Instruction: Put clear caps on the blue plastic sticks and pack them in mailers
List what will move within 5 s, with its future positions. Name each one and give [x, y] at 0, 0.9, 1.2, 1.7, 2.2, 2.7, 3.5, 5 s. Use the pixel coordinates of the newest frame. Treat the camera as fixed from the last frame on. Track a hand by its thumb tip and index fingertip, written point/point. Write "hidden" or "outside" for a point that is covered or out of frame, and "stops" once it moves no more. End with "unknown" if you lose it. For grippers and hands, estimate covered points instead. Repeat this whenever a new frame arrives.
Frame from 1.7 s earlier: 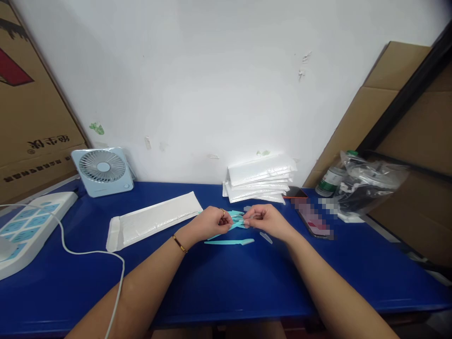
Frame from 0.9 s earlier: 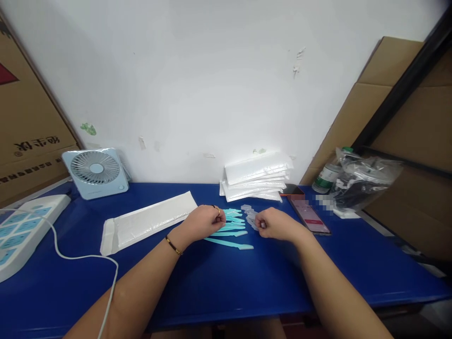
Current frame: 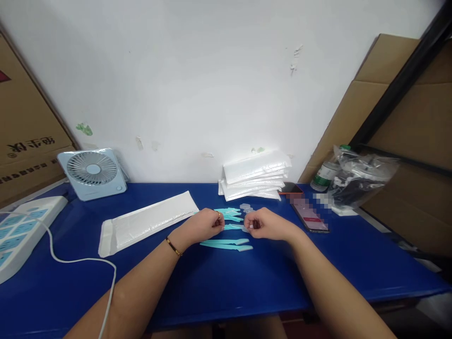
left hand: [223, 227]/[222, 231] [220, 227]/[219, 224] [219, 223]/[216, 228] [218, 215]/[216, 220] [222, 215]/[222, 220] [224, 229]/[223, 228] [227, 227]/[225, 228] [221, 208]/[220, 211]
right hand: [255, 234]/[248, 233] [255, 219]/[252, 220] [252, 221]/[251, 222] [248, 212]/[245, 213] [243, 217]/[239, 217] [259, 225]/[260, 224] [248, 226]/[245, 226] [249, 207]/[246, 204]

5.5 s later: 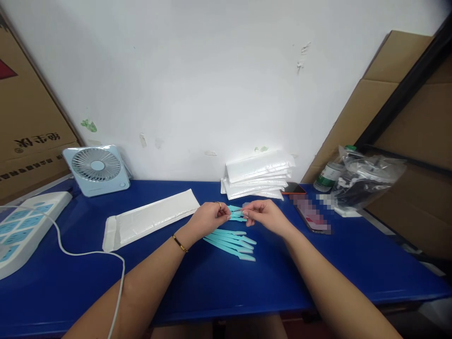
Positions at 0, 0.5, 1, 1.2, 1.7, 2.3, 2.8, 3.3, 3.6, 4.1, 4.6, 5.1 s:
left hand: [230, 216]/[229, 218] [218, 213]/[219, 216] [221, 208]/[220, 212] [222, 208]/[222, 212] [222, 208]/[222, 211] [219, 218]/[217, 219] [222, 214]/[220, 217] [227, 218]/[225, 220] [222, 219]/[221, 220] [218, 217]/[216, 221] [218, 215]/[216, 219] [222, 223]/[220, 225]
right hand: [245, 210]/[243, 212] [255, 214]/[253, 216] [253, 214]/[250, 214] [251, 213]/[247, 214] [252, 213]/[247, 214] [269, 214]/[266, 212] [257, 214]/[254, 214] [247, 217]/[242, 218] [261, 208]/[257, 209] [258, 216]/[258, 215] [253, 216]/[252, 217] [252, 220]/[250, 221]

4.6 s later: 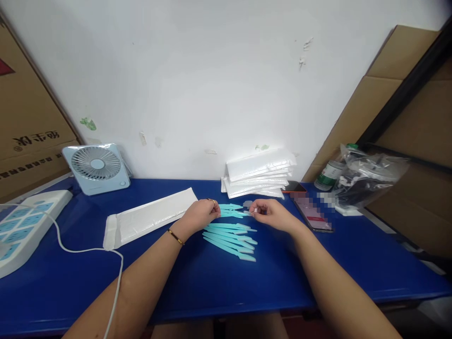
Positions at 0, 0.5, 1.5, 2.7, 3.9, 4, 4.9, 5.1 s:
bunch of blue plastic sticks: [231, 236] [231, 236] [231, 236] [231, 236] [235, 235] [236, 235] [238, 228] [241, 229]
pair of blue plastic sticks: [227, 206] [227, 206] [227, 206] [227, 206] [222, 206] [222, 205] [365, 228] [367, 230]
left hand: [218, 214]/[217, 218] [223, 222]/[221, 224] [218, 212]/[216, 215] [219, 215]/[216, 218] [234, 250]/[233, 216] [233, 255]/[234, 217] [233, 239]/[233, 222] [233, 238]/[234, 224]
right hand: [253, 215]/[252, 215] [253, 219]/[250, 220] [255, 216]/[255, 216] [261, 213]/[260, 213] [233, 209]/[230, 204] [228, 210]/[225, 204] [366, 232]/[362, 226] [362, 227]/[364, 220]

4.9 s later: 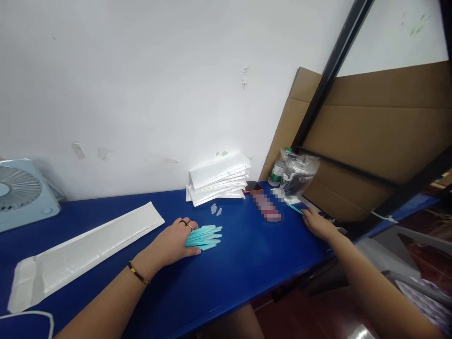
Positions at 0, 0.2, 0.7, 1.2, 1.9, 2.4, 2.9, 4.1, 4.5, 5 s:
long white bubble mailer: [88, 254] [88, 254] [88, 254] [88, 254] [88, 254] [88, 254] [88, 254] [175, 204] [189, 205] [190, 217]
bunch of blue plastic sticks: [201, 237] [203, 237] [209, 230] [196, 215] [192, 224] [198, 226] [220, 223] [222, 202] [260, 183] [216, 171]
pair of blue plastic sticks: [302, 213] [303, 215] [307, 222] stops
left hand: [200, 250]/[200, 232] [200, 249]/[200, 234] [200, 244]/[202, 237] [209, 224]/[205, 228] [206, 222]/[201, 226] [213, 225]/[206, 229] [191, 261]/[192, 227] [175, 229]/[147, 179] [181, 227]/[184, 195] [195, 229]/[190, 201]
right hand: [304, 216]/[301, 212] [301, 212]/[302, 207] [248, 208]/[242, 200] [174, 220]/[172, 214] [225, 246]/[217, 225] [287, 218]/[293, 202] [207, 220]/[211, 223] [201, 202]/[213, 204] [246, 167]/[247, 176] [201, 161]/[199, 166]

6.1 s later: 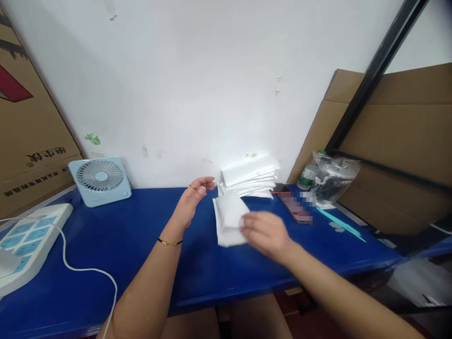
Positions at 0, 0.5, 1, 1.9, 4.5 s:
long white bubble mailer: [232, 219] [234, 231] [233, 230] [185, 188] [197, 189]
white bubble mailer: hidden hidden [247, 169] [247, 169] [255, 174]
left hand: [208, 189]/[214, 180] [231, 261]/[231, 256] [219, 252]/[223, 241] unknown
right hand: [245, 235]/[241, 236] [247, 255]/[246, 255] [243, 257]/[238, 257] [207, 184]/[209, 177] [283, 146]/[285, 148]

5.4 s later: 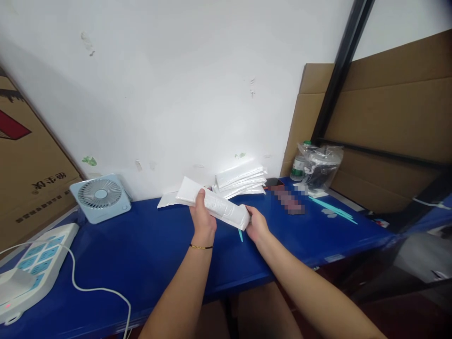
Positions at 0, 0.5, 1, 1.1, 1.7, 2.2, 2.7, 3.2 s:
white bubble mailer: [213, 203] [188, 184] [171, 202] [161, 216] [162, 225] stops
bunch of capped blue plastic sticks: hidden [233, 220] [229, 228] [229, 228] [237, 228] [240, 243] [234, 246] [234, 246]
single blue plastic stick: hidden hidden hidden hidden [237, 214] [231, 211] [227, 203] [224, 211]
left hand: [204, 190]/[202, 187] [189, 170]/[181, 165] [194, 198]/[188, 180] [192, 214]/[187, 196] [234, 242]/[233, 220] [236, 246]/[235, 224] [224, 205]/[227, 211] [219, 213]/[222, 208]
right hand: [247, 206]/[244, 205] [240, 210]/[236, 206] [236, 211]/[235, 201] [236, 213]/[234, 206] [254, 234]/[243, 210] [236, 216]/[236, 213] [235, 197]/[237, 198] [243, 205]/[243, 203]

